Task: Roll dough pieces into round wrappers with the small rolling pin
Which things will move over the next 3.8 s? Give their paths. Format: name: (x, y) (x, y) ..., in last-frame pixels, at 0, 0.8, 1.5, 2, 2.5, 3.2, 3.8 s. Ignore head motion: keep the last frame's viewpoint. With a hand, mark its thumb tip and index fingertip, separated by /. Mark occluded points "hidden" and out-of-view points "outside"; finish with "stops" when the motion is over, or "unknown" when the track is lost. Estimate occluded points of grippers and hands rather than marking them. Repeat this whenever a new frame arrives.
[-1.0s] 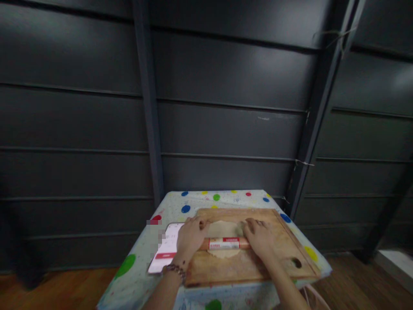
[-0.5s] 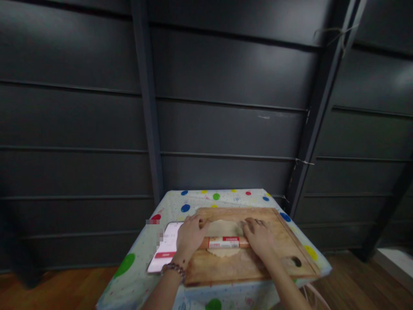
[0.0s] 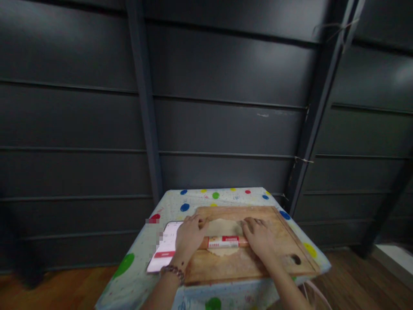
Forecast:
small wooden rolling pin with red and white label: (223, 242) (224, 239) (223, 235) stops
left hand: (206, 221)/(204, 224) (204, 219)/(203, 222) (205, 213)/(205, 214) stops

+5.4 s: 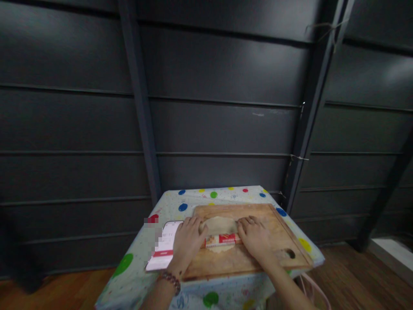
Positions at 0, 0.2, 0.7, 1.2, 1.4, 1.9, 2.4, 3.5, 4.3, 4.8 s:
small wooden rolling pin with red and white label: (221, 240) (220, 242) (223, 244) (222, 246) (222, 247) (222, 248) (221, 252) (222, 243) (219, 233) (219, 227)
left hand: (202, 227)/(203, 226) (202, 230)/(204, 227) (202, 234)/(206, 230) (202, 237)/(205, 231) (201, 238)/(205, 232) (201, 243)/(206, 235) (199, 247)/(208, 236) (201, 235)/(206, 228) (204, 219)/(206, 216) (204, 209)/(206, 207)
right hand: (241, 227)/(239, 224) (240, 227)/(239, 225) (242, 233)/(238, 228) (242, 235)/(238, 229) (243, 237)/(238, 230) (243, 240)/(239, 231) (244, 247)/(239, 234) (241, 230)/(237, 221) (237, 219)/(233, 220) (235, 210)/(236, 212)

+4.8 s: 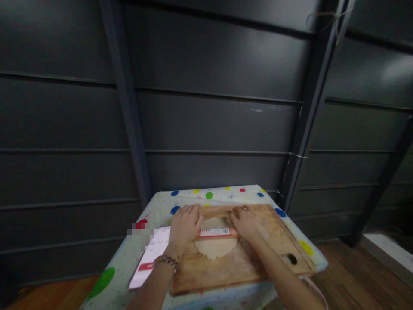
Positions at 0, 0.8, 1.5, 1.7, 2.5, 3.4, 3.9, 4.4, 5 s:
small wooden rolling pin with red and white label: (215, 232) (215, 232) (215, 236) (215, 239) (217, 243) (215, 236) (215, 235) (215, 234) (214, 231)
left hand: (199, 213)/(200, 211) (199, 212)/(199, 211) (198, 220)/(198, 217) (197, 223)/(198, 220) (198, 235)/(200, 226) (200, 222)/(198, 218) (200, 219)/(198, 217) (200, 218)/(199, 217) (200, 215)/(198, 215)

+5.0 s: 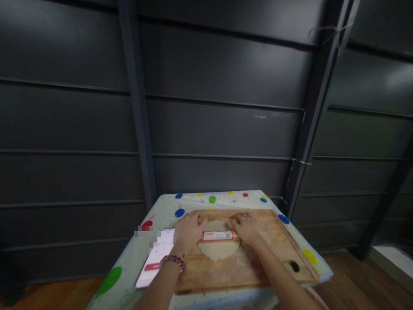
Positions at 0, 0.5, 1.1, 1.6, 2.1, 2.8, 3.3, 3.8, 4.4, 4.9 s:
small wooden rolling pin with red and white label: (217, 235) (218, 232) (217, 229) (217, 227) (217, 228) (217, 230) (217, 232) (219, 240) (223, 249) (222, 244)
left hand: (204, 219)/(201, 219) (203, 214)/(201, 217) (203, 203)/(203, 206) (205, 202)/(203, 206) (205, 205)/(205, 212) (207, 208)/(203, 212) (206, 212)/(204, 210) (205, 233)/(212, 228) (206, 245)/(210, 235) (207, 236)/(212, 225)
right hand: (234, 220)/(232, 220) (232, 217)/(232, 216) (235, 205)/(234, 205) (234, 203)/(232, 204) (233, 205)/(232, 206) (231, 208)/(230, 209) (230, 211)/(230, 211) (233, 225)/(229, 222) (241, 245)/(233, 235) (239, 235)/(233, 228)

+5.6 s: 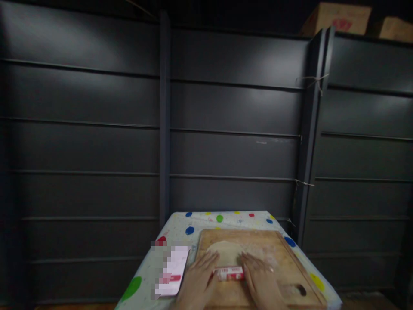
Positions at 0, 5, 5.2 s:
small wooden rolling pin with red and white label: (228, 274) (230, 257) (231, 258)
left hand: (215, 275)/(221, 258) (214, 233)/(210, 229) (212, 241)/(214, 232)
right hand: (248, 272)/(240, 260) (252, 240)/(245, 231) unknown

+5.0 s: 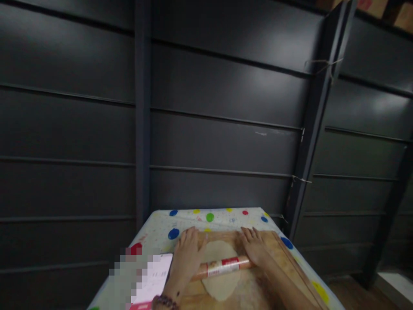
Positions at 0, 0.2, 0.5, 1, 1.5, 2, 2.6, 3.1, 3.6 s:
small wooden rolling pin with red and white label: (223, 267) (224, 269) (226, 277) (226, 275) (224, 271) (228, 293) (225, 278) (231, 304) (221, 271)
left hand: (204, 240)/(199, 233) (202, 249)/(203, 237) (199, 264)/(208, 243) (201, 262)/(207, 243) (201, 261)/(208, 238) (209, 281)/(215, 259) (206, 267)/(210, 246) (216, 300)/(218, 276) (210, 249)/(209, 236)

